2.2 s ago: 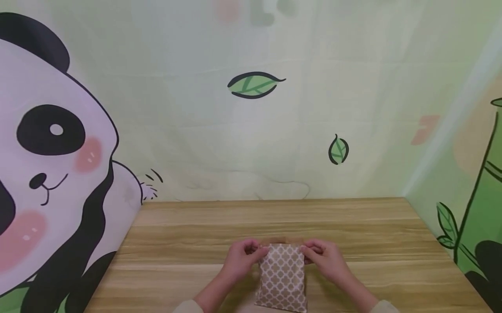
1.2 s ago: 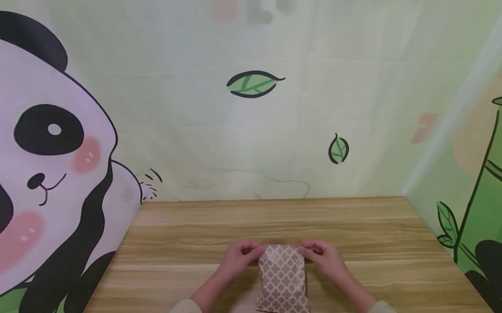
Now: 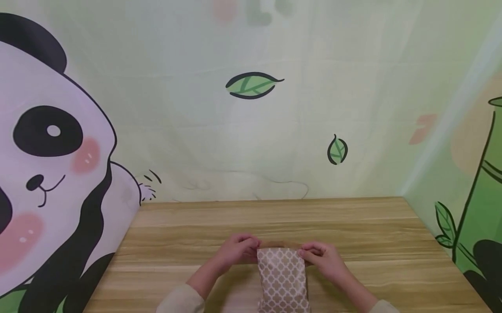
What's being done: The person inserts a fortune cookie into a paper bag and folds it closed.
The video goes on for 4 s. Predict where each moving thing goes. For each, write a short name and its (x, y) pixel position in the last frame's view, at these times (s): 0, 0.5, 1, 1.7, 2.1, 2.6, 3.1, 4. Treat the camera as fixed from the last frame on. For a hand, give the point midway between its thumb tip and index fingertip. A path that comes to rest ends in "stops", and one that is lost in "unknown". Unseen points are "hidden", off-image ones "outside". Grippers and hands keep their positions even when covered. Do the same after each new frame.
left hand: (257, 237) (263, 240) (262, 244) (259, 247) (259, 248) (261, 248) stops
right hand: (293, 244) (292, 244) (292, 244) (290, 245) (296, 238) (278, 245) (274, 250) (279, 248)

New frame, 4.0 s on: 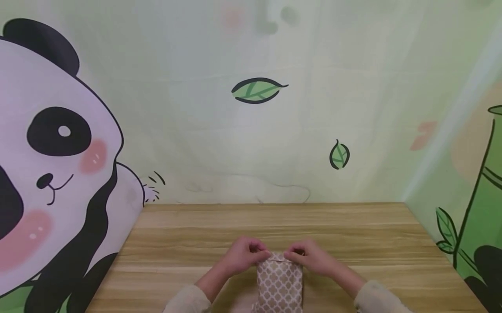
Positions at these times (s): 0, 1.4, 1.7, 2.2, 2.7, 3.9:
left hand: (266, 247) (272, 253) (271, 255) (273, 256) (271, 256) (264, 252)
right hand: (281, 250) (286, 257) (288, 257) (282, 257) (290, 259) (292, 255)

